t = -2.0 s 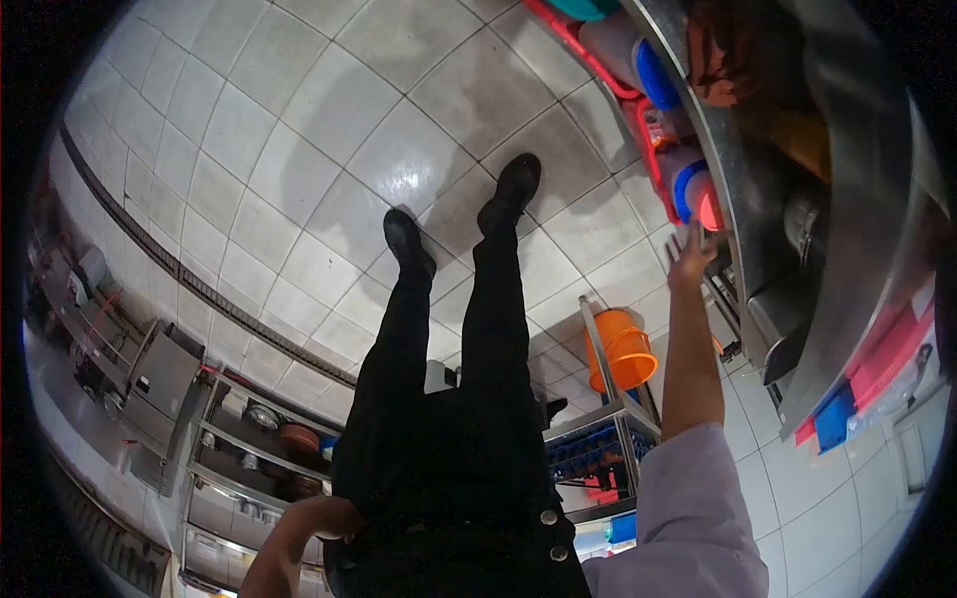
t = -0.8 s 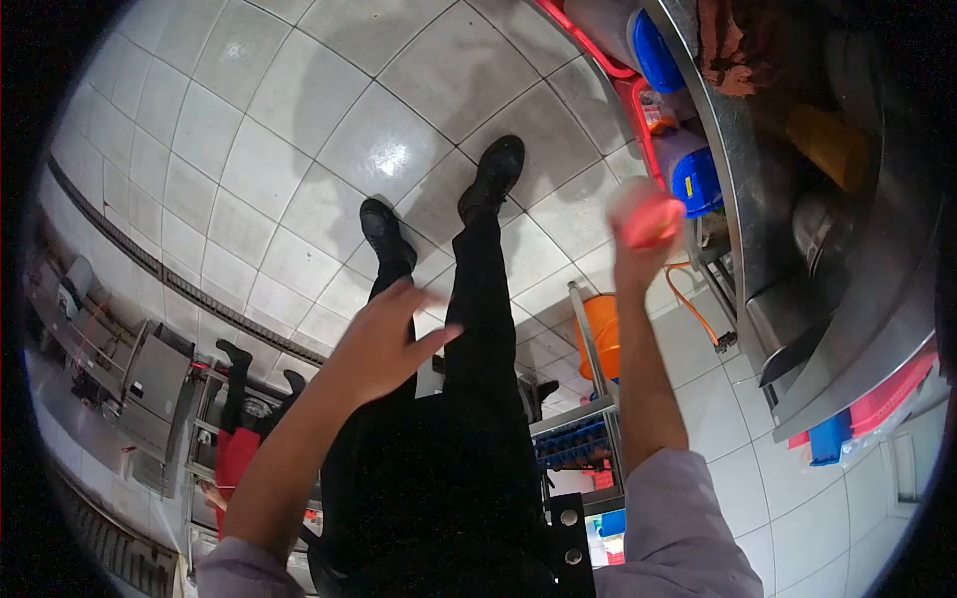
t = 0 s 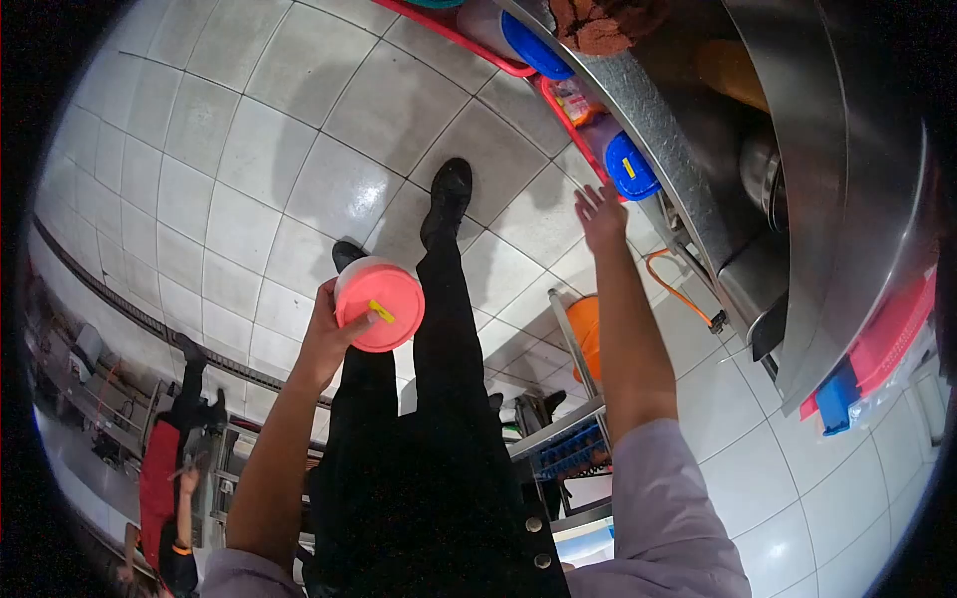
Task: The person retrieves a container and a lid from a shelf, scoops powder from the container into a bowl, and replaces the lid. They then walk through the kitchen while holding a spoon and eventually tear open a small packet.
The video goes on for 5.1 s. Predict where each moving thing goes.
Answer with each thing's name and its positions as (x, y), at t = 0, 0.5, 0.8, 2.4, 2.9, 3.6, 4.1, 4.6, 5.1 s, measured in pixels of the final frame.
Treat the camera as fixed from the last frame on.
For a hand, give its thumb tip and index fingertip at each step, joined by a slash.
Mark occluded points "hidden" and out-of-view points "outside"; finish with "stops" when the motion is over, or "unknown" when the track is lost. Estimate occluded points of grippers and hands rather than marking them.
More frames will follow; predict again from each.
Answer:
small round container with pink lid: (378, 303) (410, 312) (415, 325) (364, 351) (406, 347) (343, 387) (312, 413) (344, 461) (484, 507)
large translucent powder container: (606, 142) (607, 146) (610, 149) (598, 179) (588, 205) (530, 224) (460, 227) outside hidden
blue lid with yellow label: (631, 166) (630, 168) (635, 176) (623, 184) (604, 211) (540, 225) (463, 227) outside hidden
left hand: (372, 310)/(352, 280) (410, 324)/(382, 284) (417, 340)/(387, 293) (368, 368)/(336, 305) (412, 370)/(368, 294) (348, 412)/(301, 335) (310, 430)/(282, 363) (334, 488)/(302, 422) (475, 562)/(419, 459)
right hand: (611, 181)/(597, 182) (624, 180)/(606, 168) (629, 190)/(616, 179) (594, 193)/(584, 176) (576, 232)/(579, 216) (564, 250)/(562, 239) (499, 249)/(514, 225) (773, 582)/(777, 571) unknown

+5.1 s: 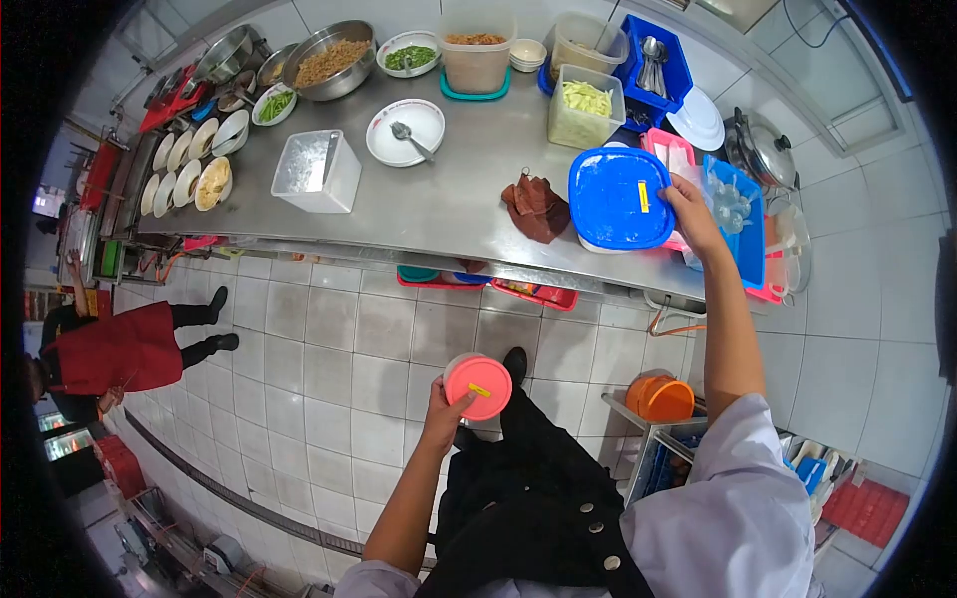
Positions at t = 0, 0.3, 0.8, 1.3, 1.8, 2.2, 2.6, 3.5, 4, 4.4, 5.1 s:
small round container with pink lid: (477, 386) (484, 391) (511, 396) (538, 314) (559, 268) (555, 256) hidden hidden hidden hidden hidden
clear square container with tongs: (317, 170) (317, 170) (317, 170) (317, 170) (317, 170) (317, 170) (317, 170) (317, 170) (317, 170) (356, 184) (480, 181)
left hand: (472, 392)/(455, 374) (479, 393)/(465, 377) (502, 396)/(489, 379) (457, 465)/(458, 465) (516, 547)/(517, 547) (511, 552)/(509, 551) (495, 534)/(497, 538) (395, 318)/(395, 317) (285, 173)/(282, 185) (317, 172)/(316, 184) (441, 179)/(441, 187)
right hand: (662, 189)/(651, 183) (669, 201)/(663, 199) (521, 395)/(523, 374) (541, 308)/(539, 314) (564, 271)/(559, 270) (551, 254)/(547, 252) (543, 255)/(540, 254) (679, 213)/(685, 197) (673, 200)/(679, 198) (666, 184)/(676, 183) (630, 160)/(639, 157)

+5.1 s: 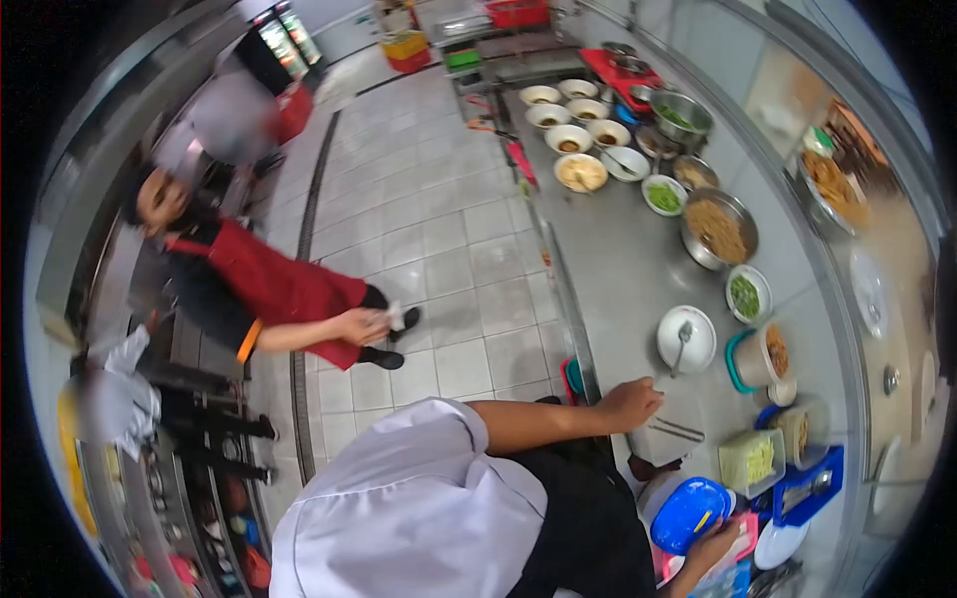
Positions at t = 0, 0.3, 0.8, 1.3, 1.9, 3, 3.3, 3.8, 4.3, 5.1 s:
large translucent powder container: (662, 501) (662, 501) (662, 501) (662, 501) (662, 501) (662, 501) (662, 501) (662, 501) (680, 502) (704, 469)
blue lid with yellow label: (692, 514) (692, 513) (692, 515) (693, 511) (685, 515) (709, 555) (673, 566) (652, 586) (622, 561) (644, 517)
clear square container with tongs: (668, 426) (663, 421) (678, 415) (685, 408) stops
left hand: (660, 405)/(655, 404) (651, 400)/(649, 400) (670, 393)/(664, 396) (665, 396)/(660, 392) (596, 409)/(596, 410) (679, 516)/(646, 541) (677, 523)/(657, 540) (660, 571)/(644, 573) (721, 485)/(727, 469) (711, 459)/(709, 451)
right hand: (721, 518)/(725, 521) (725, 510)/(732, 507) (728, 502)/(736, 502) (726, 488)/(739, 500) (723, 479)/(734, 489) (726, 578)/(706, 584) (647, 589)/(654, 597) outside (612, 589)/(615, 578) (629, 521)/(625, 530)

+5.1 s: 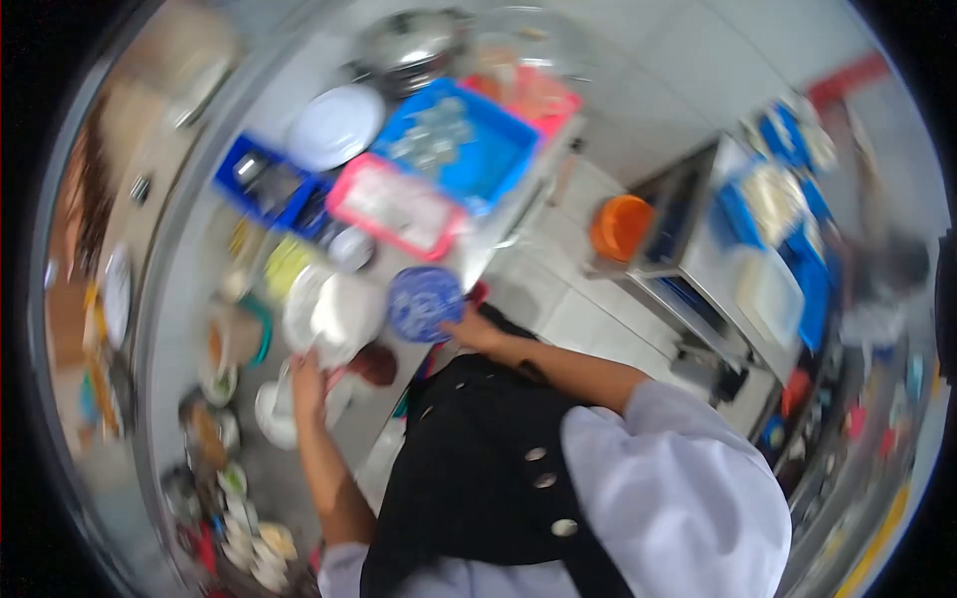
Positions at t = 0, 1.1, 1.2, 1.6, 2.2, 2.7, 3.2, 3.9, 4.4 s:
large translucent powder container: (335, 312) (326, 323) (327, 319) (344, 334) stops
left hand: (313, 348)/(314, 344) (300, 337)/(309, 334) (294, 335)/(301, 334) (426, 392)/(385, 366) (626, 452)/(623, 453) (775, 394)/(770, 395) (782, 370)/(777, 366) (830, 294)/(826, 296) (830, 297)/(826, 294)
right hand: (436, 322)/(452, 301) (573, 385)/(571, 376) (591, 400)/(591, 394) (623, 497)/(616, 508) (731, 477)/(729, 473) (765, 463)/(761, 463) (819, 411)/(814, 416) (872, 331)/(874, 333) (877, 323)/(878, 324)

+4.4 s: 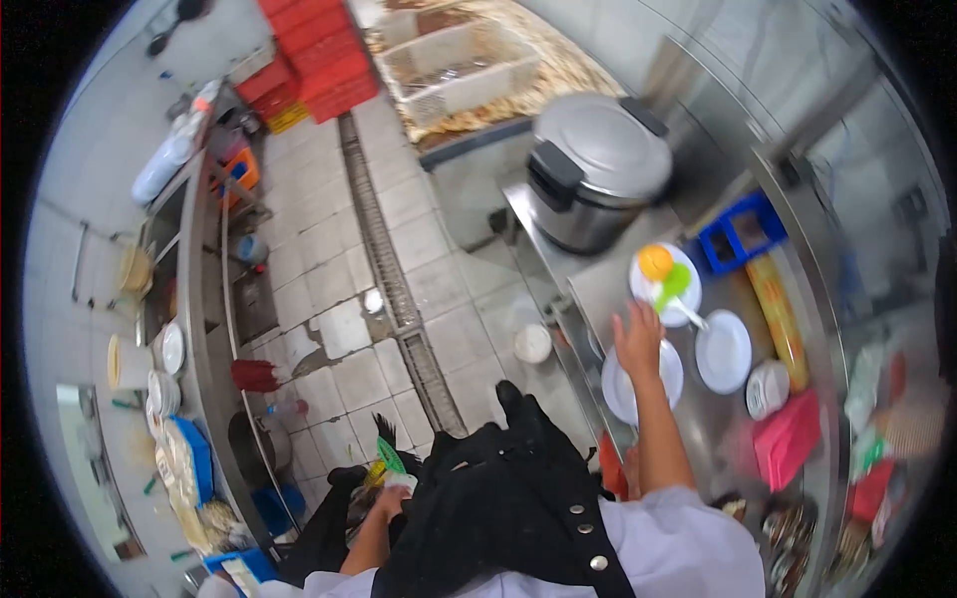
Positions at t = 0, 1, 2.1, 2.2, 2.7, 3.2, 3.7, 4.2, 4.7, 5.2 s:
left hand: (408, 492)/(406, 484) (475, 550)/(482, 547) (569, 582)/(575, 572) outside outside outside unknown
right hand: (617, 318)/(630, 304) (395, 447)/(400, 437) outside outside outside outside outside outside outside outside

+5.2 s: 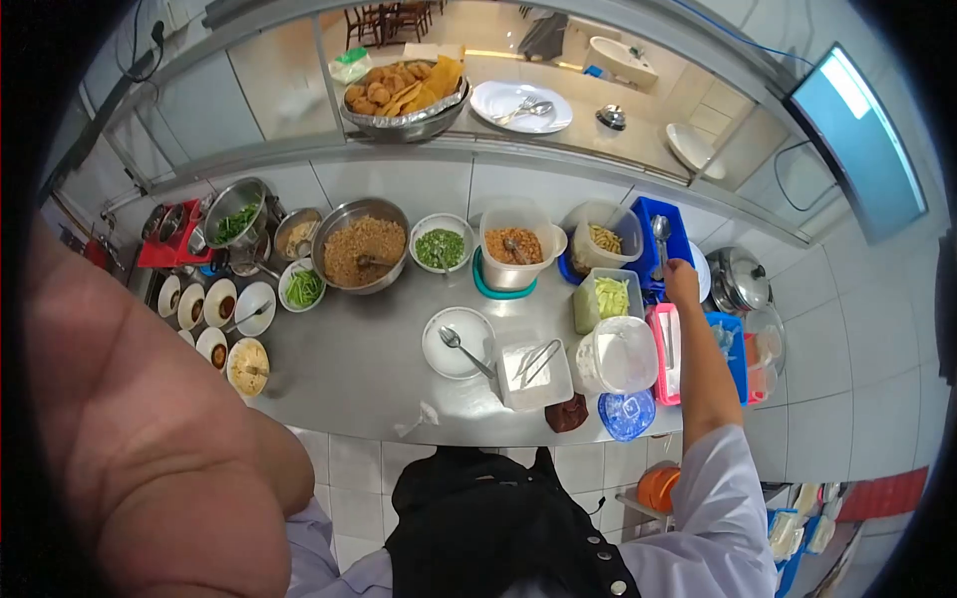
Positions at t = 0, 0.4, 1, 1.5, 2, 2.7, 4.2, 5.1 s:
clear square container with tongs: (534, 369) (534, 369) (534, 369) (532, 375) (545, 383) (557, 385) (541, 397) (557, 381)
metal spoon: (662, 239) (661, 236) (694, 255) (644, 343) (624, 352) (632, 359) (644, 356) (623, 354)
right hand: (664, 264)/(668, 263) (663, 264)/(667, 262) (715, 275)/(715, 281) (664, 345)/(660, 342) (637, 350)/(637, 351) (654, 351)/(649, 358) (681, 347)/(671, 349) (638, 344)/(633, 354)

